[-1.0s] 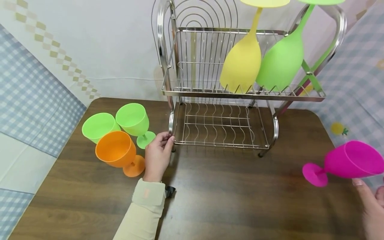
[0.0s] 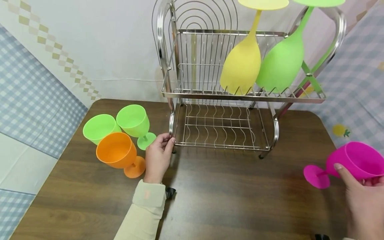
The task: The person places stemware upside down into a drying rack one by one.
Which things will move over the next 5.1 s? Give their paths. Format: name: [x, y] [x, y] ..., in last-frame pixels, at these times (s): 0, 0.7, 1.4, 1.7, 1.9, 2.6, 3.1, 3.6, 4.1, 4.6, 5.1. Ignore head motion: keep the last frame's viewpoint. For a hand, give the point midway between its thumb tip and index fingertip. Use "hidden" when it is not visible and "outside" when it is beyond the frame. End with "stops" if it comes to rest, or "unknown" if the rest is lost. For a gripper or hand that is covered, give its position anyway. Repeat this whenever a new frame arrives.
magenta plastic goblet: [346, 164] [344, 165] [333, 164] [327, 164] [322, 164] [301, 166] [287, 166] [272, 167] [254, 169] [252, 168] [251, 162]
left hand: [175, 137] [174, 137] [174, 136] [172, 134] [171, 134] [179, 136] [192, 141] [215, 153] [234, 169] [234, 170] [228, 165]
right hand: [355, 162] [346, 163] [334, 161] [327, 161] [321, 161] [298, 162] [283, 165] [262, 167] [240, 170] [239, 171] [259, 167]

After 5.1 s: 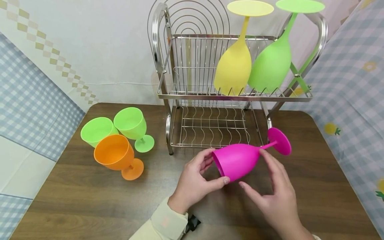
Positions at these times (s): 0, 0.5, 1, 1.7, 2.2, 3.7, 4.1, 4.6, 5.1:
magenta plastic goblet: [245, 159] [249, 161] [249, 161] [253, 159] [250, 151] [238, 95] [225, 78] hidden hidden
left hand: [224, 163] [228, 166] [229, 167] [209, 153] [178, 135] [171, 137] stops
right hand: [252, 164] [256, 161] [251, 158] [255, 159] [250, 153] [239, 100] [226, 78] unknown

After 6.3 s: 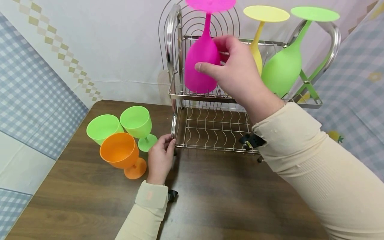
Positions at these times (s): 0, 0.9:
magenta plastic goblet: [203, 55] [193, 57]
right hand: [206, 53] [206, 62]

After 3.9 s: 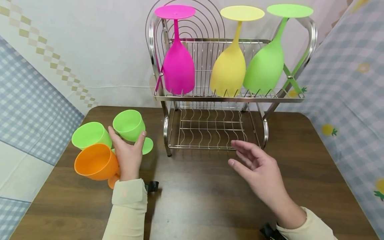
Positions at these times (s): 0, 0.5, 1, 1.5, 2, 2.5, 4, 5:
green plastic goblet: [132, 129] [132, 129] [141, 131] [151, 134] [165, 132] [189, 137] [236, 136] [238, 130]
left hand: [128, 128] [131, 127] [138, 126] [146, 130] [157, 131] [178, 138] [178, 133] [169, 136]
right hand: [232, 152] [233, 155] [233, 156] [229, 162] [221, 167] [213, 160] [240, 136] [238, 127]

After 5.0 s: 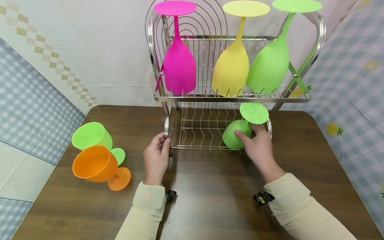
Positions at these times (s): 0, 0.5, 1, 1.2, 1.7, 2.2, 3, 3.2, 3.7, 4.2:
orange plastic goblet: [100, 167] [100, 167] [100, 167] [100, 167] [100, 167] [100, 167] [99, 167] [99, 167] [123, 166] [158, 155]
left hand: [170, 136] [171, 136] [171, 137] [171, 137] [169, 137] [147, 140] [91, 156] [92, 157] [106, 156] [131, 150]
right hand: [241, 127] [244, 126] [246, 125] [248, 124] [249, 125] [253, 132] [258, 146] [256, 148] [250, 154] [231, 167]

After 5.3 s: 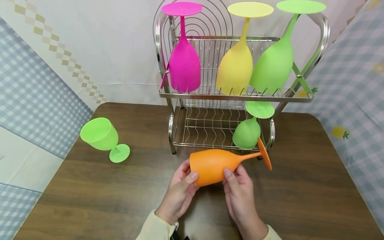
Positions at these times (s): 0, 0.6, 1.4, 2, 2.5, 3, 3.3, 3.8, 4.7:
orange plastic goblet: [222, 165] [229, 154] [223, 137] [221, 126] stops
left hand: [201, 164] [182, 148] [174, 135] stops
right hand: [226, 163] [230, 149] [221, 132] [221, 120] [220, 120] [222, 121] [223, 122] [224, 122] [233, 128]

